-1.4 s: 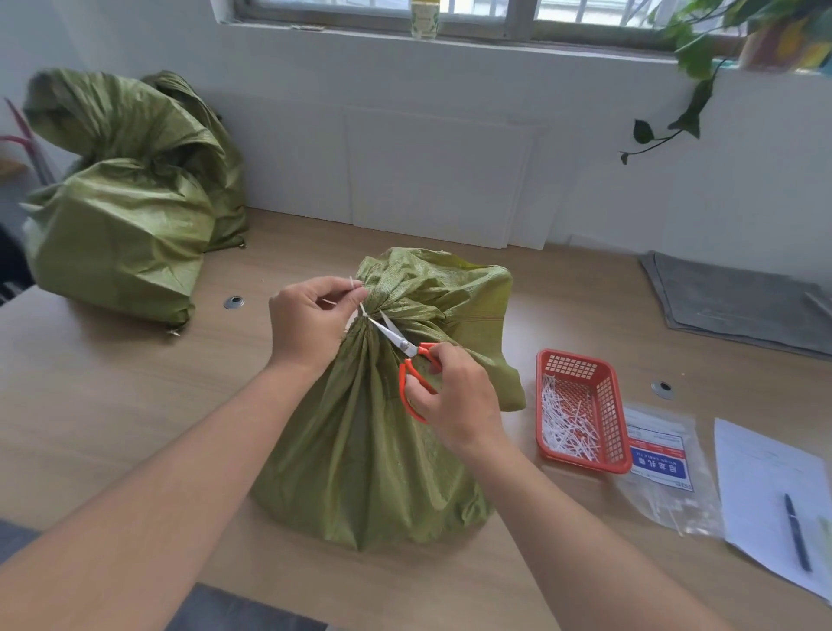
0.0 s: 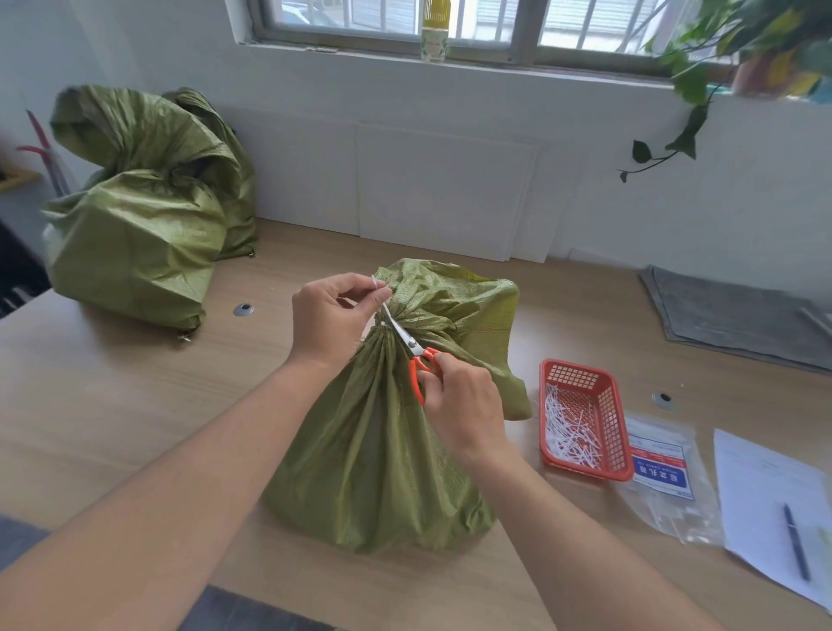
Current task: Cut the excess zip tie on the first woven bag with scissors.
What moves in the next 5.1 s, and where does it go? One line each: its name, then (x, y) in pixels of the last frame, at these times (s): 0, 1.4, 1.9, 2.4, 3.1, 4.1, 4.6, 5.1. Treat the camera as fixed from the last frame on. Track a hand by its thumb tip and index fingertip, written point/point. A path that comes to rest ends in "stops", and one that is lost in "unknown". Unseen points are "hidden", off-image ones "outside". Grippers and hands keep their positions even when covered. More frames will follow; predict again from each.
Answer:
green woven bag: (387, 419) (387, 419) (387, 419) (387, 419) (387, 419) (409, 426) (387, 425) (390, 371)
orange-handled scissors: (419, 356) (640, 479) (606, 529) (591, 554) (601, 584) hidden hidden hidden
white zip tie tail: (381, 297) (587, 411) hidden hidden hidden hidden hidden hidden
left hand: (388, 293)/(382, 289) (583, 397)/(587, 404) (572, 416)/(573, 419) (571, 453)/(576, 456) (575, 430)/(593, 451) (387, 291)/(410, 309) (366, 292)/(370, 324) (394, 189)/(401, 237)
right hand: (425, 368)/(432, 380) (631, 479)/(627, 493) (599, 530)/(604, 548) (586, 562)/(598, 567) (636, 498)/(613, 496) (488, 337)/(454, 351) (418, 319)/(411, 336) (435, 216)/(404, 234)

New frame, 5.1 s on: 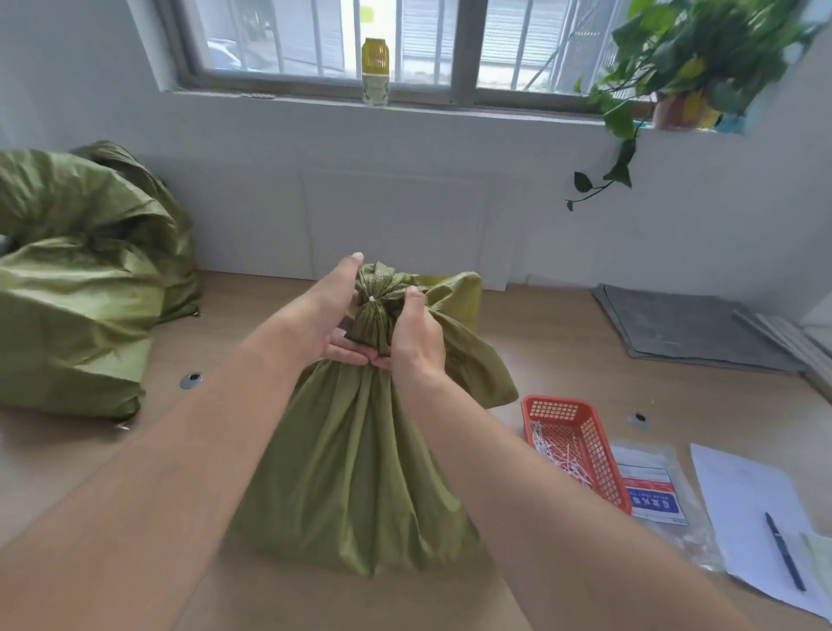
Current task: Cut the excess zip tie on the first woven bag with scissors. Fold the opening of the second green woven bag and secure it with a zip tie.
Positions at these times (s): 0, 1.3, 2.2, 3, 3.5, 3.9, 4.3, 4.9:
green woven bag: (370, 436) (499, 277) stops
left hand: (365, 259)/(378, 310) (492, 194)/(491, 214) (382, 127)/(382, 143) outside outside outside outside outside
right hand: (414, 286)/(378, 302) (524, 197)/(513, 202) (460, 136)/(443, 147) (40, 83)/(35, 100) outside outside outside (58, 203)/(72, 226)

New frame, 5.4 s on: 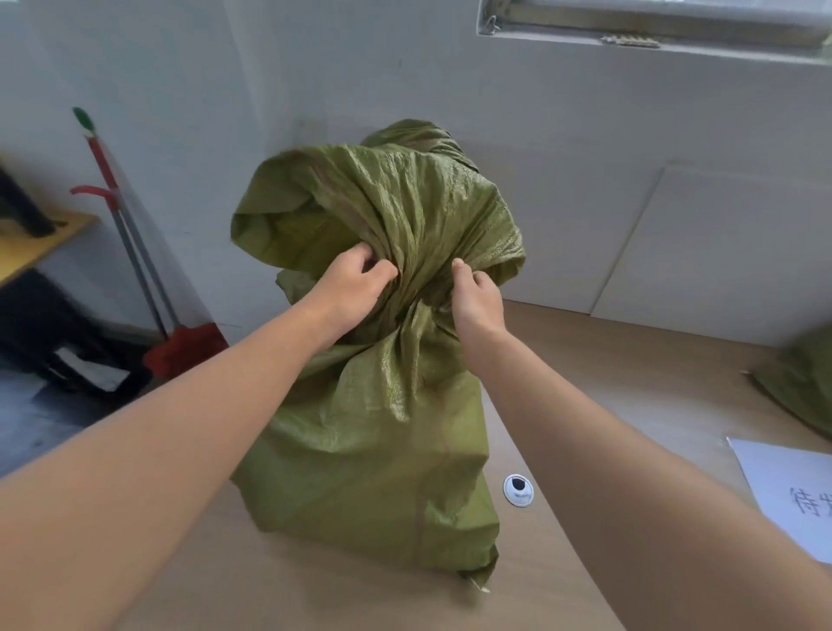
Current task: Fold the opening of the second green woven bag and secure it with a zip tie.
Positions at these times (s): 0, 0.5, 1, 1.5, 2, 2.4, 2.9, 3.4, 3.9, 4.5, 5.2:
green woven bag: (383, 377) (365, 392) (332, 436) outside hidden hidden hidden outside outside hidden outside
left hand: (394, 263)/(402, 254) (332, 242)/(340, 195) (243, 248)/(237, 132) unknown
right hand: (458, 259)/(457, 277) (465, 253)/(458, 273) (540, 183)/(554, 242) unknown

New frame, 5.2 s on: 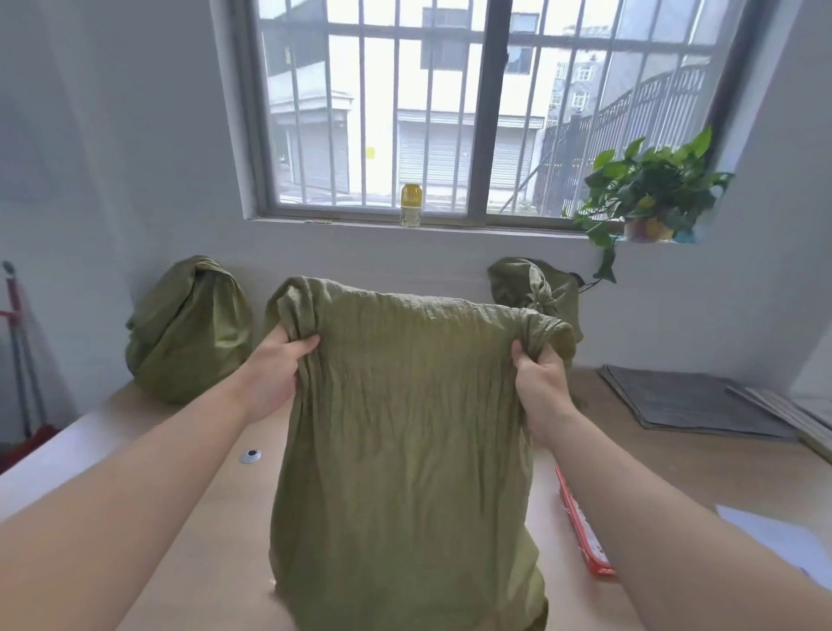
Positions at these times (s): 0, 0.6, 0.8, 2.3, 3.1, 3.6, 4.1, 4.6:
green woven bag: (410, 462) (410, 482) (408, 482) (416, 490) (415, 489) (417, 485) (421, 483) (420, 471)
left hand: (320, 338)/(333, 321) (332, 360)/(340, 353) (335, 354)/(343, 351) (395, 383)/(398, 389) (398, 368)/(390, 366) (406, 366)/(414, 387) (405, 364)/(412, 377) (431, 342)/(451, 373)
right hand: (513, 341)/(504, 335) (519, 342)/(515, 340) (504, 345)/(511, 357) (442, 369)/(461, 373) (452, 373)/(457, 370) (433, 365)/(439, 370) (435, 367)/(441, 373) (414, 373)/(404, 375)

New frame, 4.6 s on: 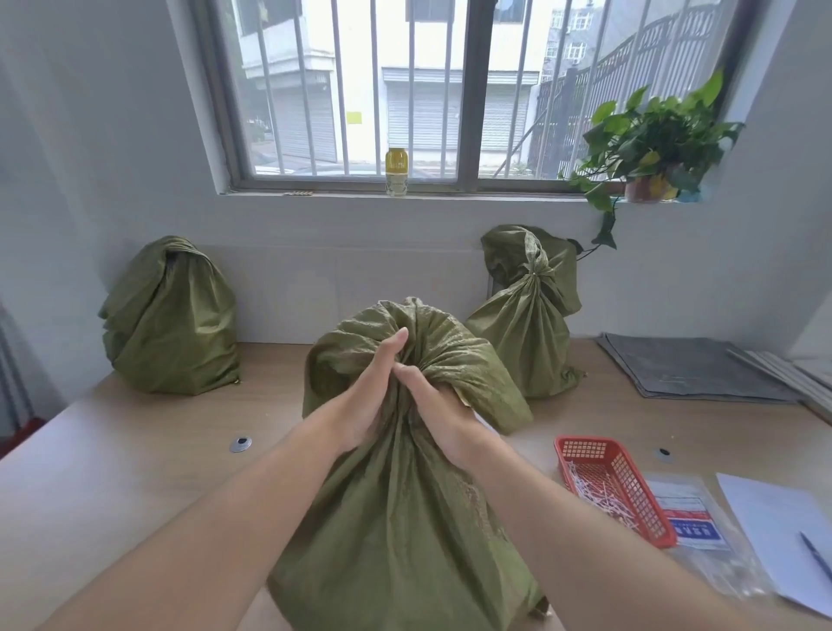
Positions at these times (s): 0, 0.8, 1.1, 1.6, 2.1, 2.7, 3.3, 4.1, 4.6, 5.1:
green woven bag: (406, 475) (414, 470) (410, 468) (413, 465) (411, 485) (430, 495) (482, 548) (584, 624) (657, 627) (656, 613)
left hand: (413, 330)/(439, 362) (441, 446)/(394, 363) (444, 438)/(427, 388) (448, 438)/(435, 416) (426, 441)/(420, 461) (441, 444)/(443, 450) (503, 489)/(498, 484) (655, 570)/(646, 548) (695, 587)/(701, 571) (689, 573)/(700, 558)
right hand: (395, 366)/(386, 367) (367, 364)/(371, 362) (375, 337)/(381, 334) (379, 336)/(395, 352) (403, 352)/(416, 362) (469, 356)/(476, 388) (609, 450)/(581, 478) (726, 567)/(729, 609) outside/(742, 622) outside/(743, 619)

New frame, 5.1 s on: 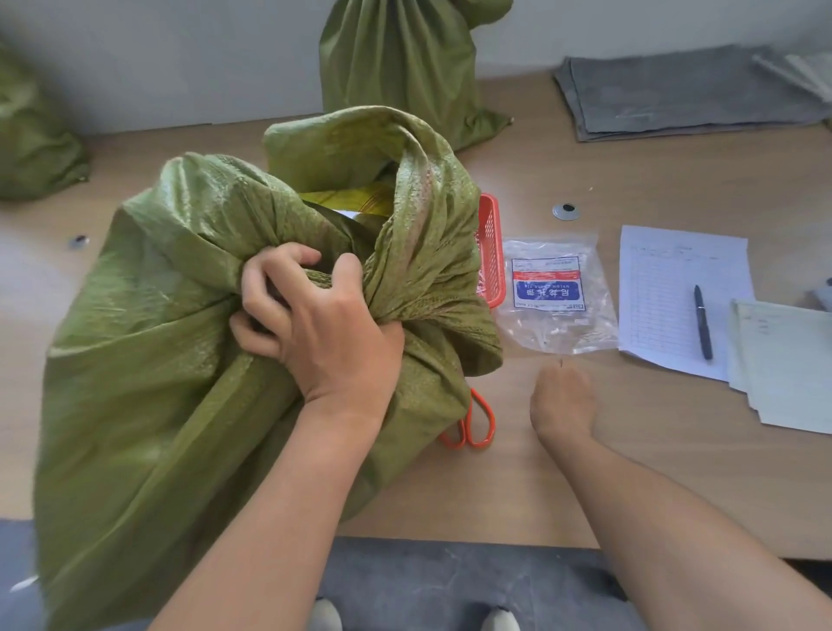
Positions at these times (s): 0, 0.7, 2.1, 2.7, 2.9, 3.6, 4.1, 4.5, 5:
green woven bag: (241, 364) (227, 378) (41, 270) (65, 241) (50, 249) (20, 248) (22, 255) (10, 253) outside
white zip tie: (562, 355) (522, 356) (226, 197) hidden hidden hidden hidden hidden hidden
left hand: (369, 321)/(359, 299) (373, 333)/(357, 303) outside/(4, 123) outside/(31, 97) outside/(42, 96) outside/(7, 54) outside/(7, 60) outside/(5, 116) outside
right hand: (557, 388)/(553, 374) (532, 382)/(523, 379) (238, 222)/(245, 216) (36, 16)/(66, 6) (32, 107)/(68, 96) (55, 88)/(105, 114) (1, 116)/(2, 131) outside/(1, 134) outside

